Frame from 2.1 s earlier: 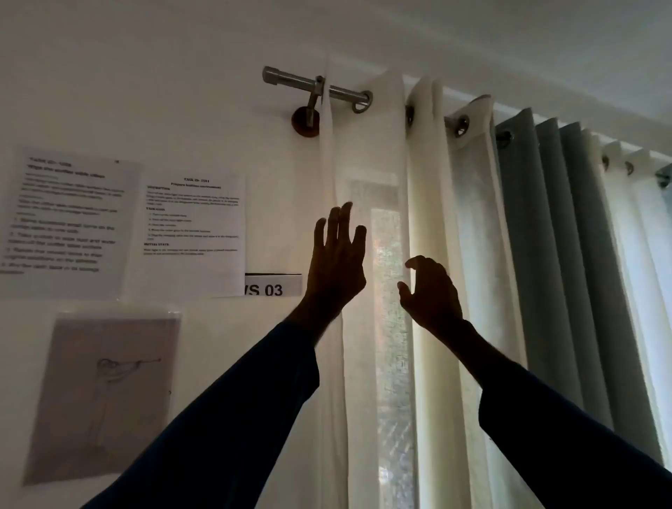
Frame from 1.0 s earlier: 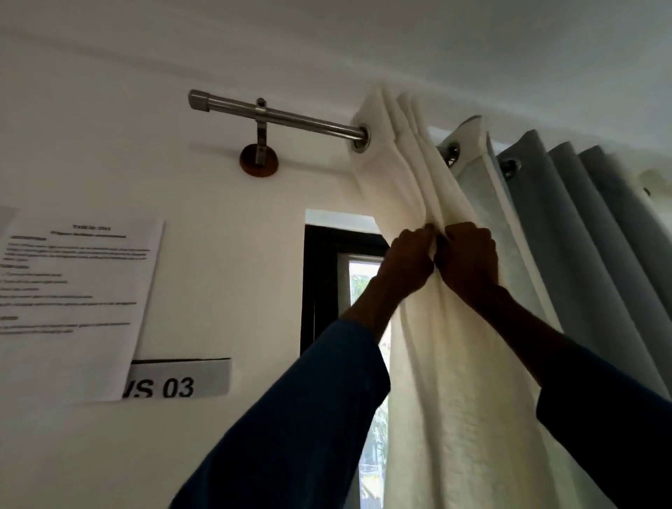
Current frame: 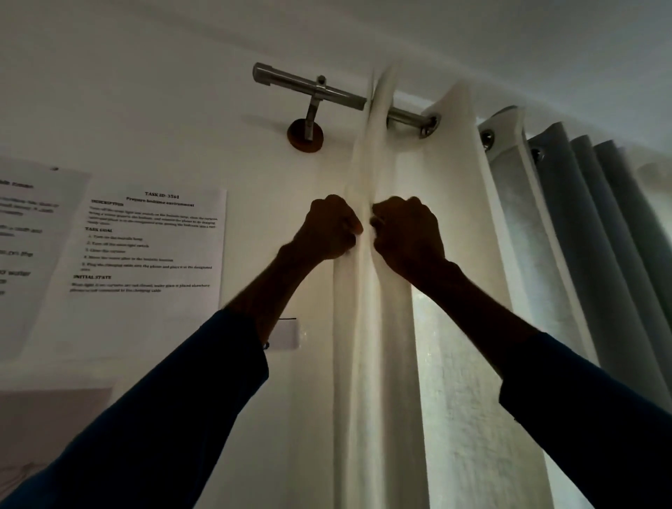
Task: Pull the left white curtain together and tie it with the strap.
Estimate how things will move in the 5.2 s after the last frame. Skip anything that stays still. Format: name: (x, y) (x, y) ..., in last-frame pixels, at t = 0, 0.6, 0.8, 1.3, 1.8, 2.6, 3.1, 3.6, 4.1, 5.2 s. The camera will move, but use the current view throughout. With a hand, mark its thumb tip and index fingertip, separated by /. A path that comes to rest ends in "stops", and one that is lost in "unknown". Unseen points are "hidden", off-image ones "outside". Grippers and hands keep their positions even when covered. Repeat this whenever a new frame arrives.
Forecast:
white sheer curtain: (436, 346) (461, 388) (457, 401) (455, 388) (456, 374) (438, 400) (444, 430) (444, 443) (456, 418) (443, 453)
left hand: (345, 234)/(351, 231) (384, 262)/(384, 252) (377, 260)/(376, 253) (379, 270)/(359, 247) (366, 300)/(374, 279) (365, 295)/(362, 288) (390, 300)/(387, 277) (410, 297)/(378, 283) (386, 315)/(399, 287) (385, 326)/(382, 308)
right hand: (379, 218)/(376, 208) (397, 265)/(398, 260) (390, 273)/(393, 264) (432, 283)/(429, 268) (473, 271)/(485, 254) (370, 256)/(372, 272) (402, 308)/(401, 301) (392, 333)/(391, 336) (469, 301)/(521, 285) (411, 338)/(416, 347)

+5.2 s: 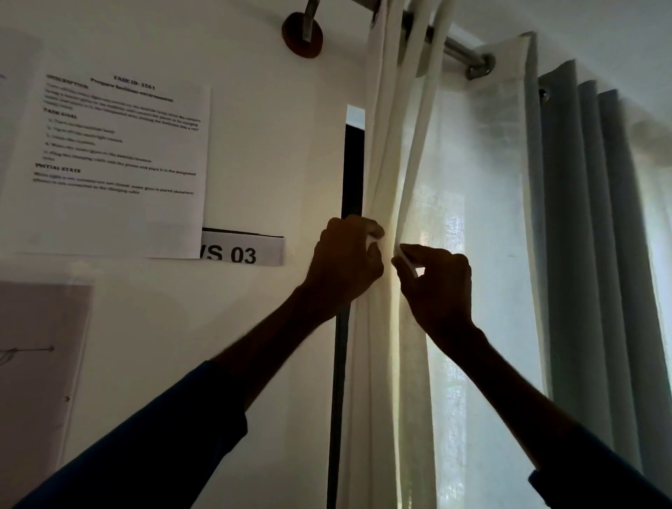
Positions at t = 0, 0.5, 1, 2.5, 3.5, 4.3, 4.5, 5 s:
white sheer curtain: (415, 357) (412, 366) (415, 353) (368, 343) (387, 355) (380, 354) (383, 365) outside
left hand: (377, 244)/(376, 227) (400, 225)/(386, 246) (388, 248)/(375, 241) (355, 251)/(341, 226) (392, 264)/(365, 245) (378, 280)/(351, 263) (377, 318)/(347, 294) (384, 481)/(359, 459)
right hand: (400, 257)/(403, 267) (380, 274)/(382, 269) (462, 266)/(513, 239) (392, 274)/(382, 245) (402, 278)/(422, 264) (394, 303)/(388, 301) (390, 348)/(395, 343) outside

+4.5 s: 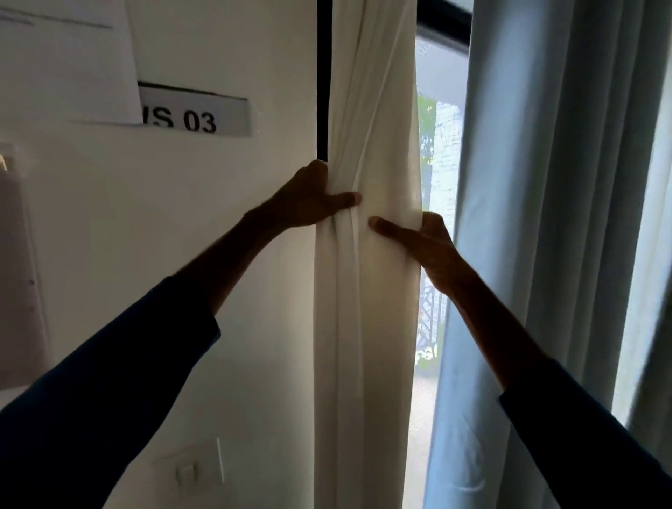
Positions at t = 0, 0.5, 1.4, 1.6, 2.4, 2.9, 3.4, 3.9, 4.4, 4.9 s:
white sheer curtain: (368, 241) (372, 362) (373, 369) (380, 371) (386, 411) (380, 416) (374, 420) (372, 418) (377, 415) (372, 413)
left hand: (362, 192)/(329, 170) (368, 339)/(345, 325) (383, 428)/(366, 423) (398, 425)/(382, 436) outside/(377, 502) outside outside outside/(358, 503) outside/(383, 498) outside/(388, 508)
right hand: (375, 222)/(381, 220) (374, 373)/(387, 366) (381, 469)/(381, 481) (370, 506)/(378, 492) outside outside outside outside outside outside

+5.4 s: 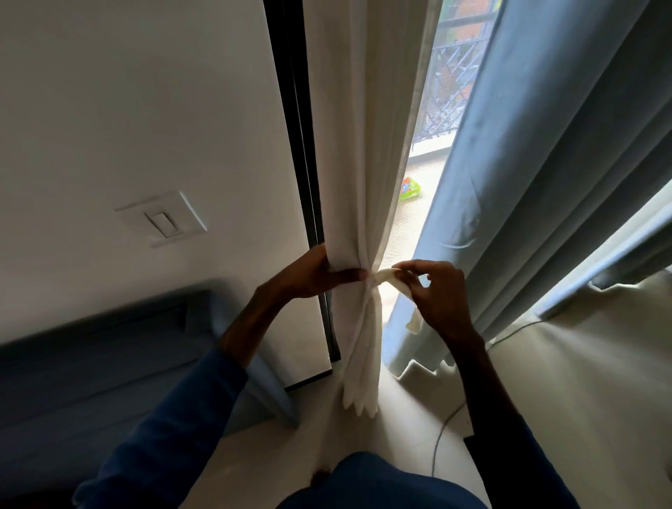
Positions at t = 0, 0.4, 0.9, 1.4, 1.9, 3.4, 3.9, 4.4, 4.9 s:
white sheer curtain: (362, 173) (365, 174) (364, 172) (355, 172) (358, 171) (331, 173) (365, 174) (348, 171) (355, 167)
white fabric tie strap: (397, 281) (382, 266) (369, 273) (356, 274) (359, 287) (372, 277) (355, 277) (335, 310) (357, 285)
left hand: (363, 272)/(361, 245) (361, 276)/(356, 233) (359, 269)/(352, 247) (353, 255)/(343, 255) (351, 255)/(347, 256) (345, 257)/(337, 250) (360, 288)/(364, 271) (351, 267)/(342, 264) (360, 259)/(341, 264)
right hand: (398, 271)/(394, 268) (371, 279)/(365, 266) (371, 269)/(373, 283) (363, 283)/(369, 275) (364, 295)/(346, 277) (384, 276)/(378, 282) (356, 281)/(353, 264) (370, 284)/(369, 279) (368, 292)/(363, 288)

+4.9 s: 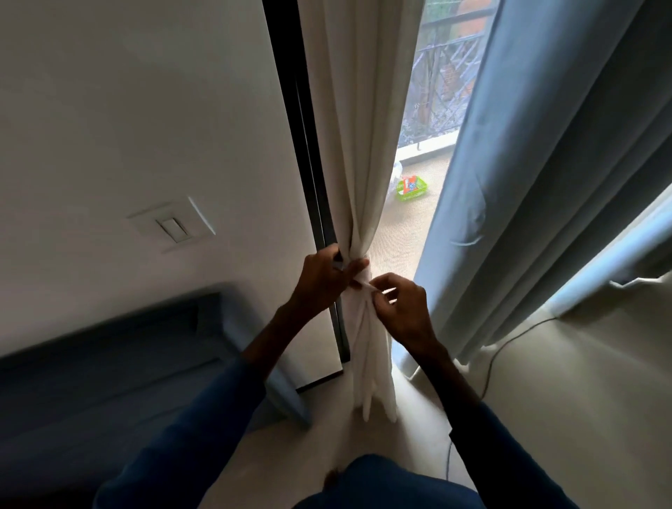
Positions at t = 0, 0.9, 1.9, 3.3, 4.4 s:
white sheer curtain: (359, 168) (359, 166) (376, 167) (368, 160) (361, 159)
white fabric tie strap: (364, 285) (380, 281) (388, 278) (361, 269) (353, 271)
left hand: (366, 260)/(348, 265) (352, 260)/(355, 255) (364, 264)/(365, 264) (362, 254)/(356, 264) (350, 258)/(349, 264)
right hand: (375, 292)/(370, 289) (393, 283)/(391, 288) (405, 265)/(409, 275) (370, 274)/(359, 253) (362, 271)/(354, 265)

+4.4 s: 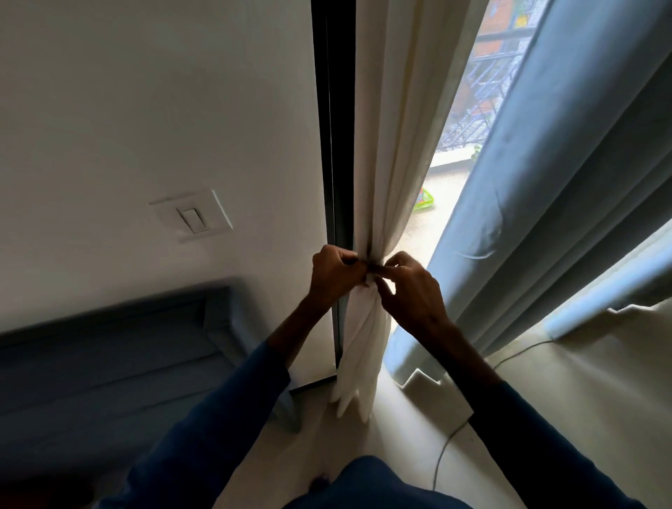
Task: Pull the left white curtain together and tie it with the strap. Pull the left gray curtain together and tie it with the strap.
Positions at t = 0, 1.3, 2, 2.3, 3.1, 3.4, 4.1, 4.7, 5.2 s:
gray eyelet curtain: (562, 173) (562, 173) (562, 173) (562, 173) outside outside hidden hidden hidden
left hand: (365, 264)/(363, 270) (380, 262)/(370, 271) (557, 202)/(553, 185) outside unknown
right hand: (377, 278)/(370, 272) (395, 294)/(388, 269) (579, 219)/(578, 200) outside unknown

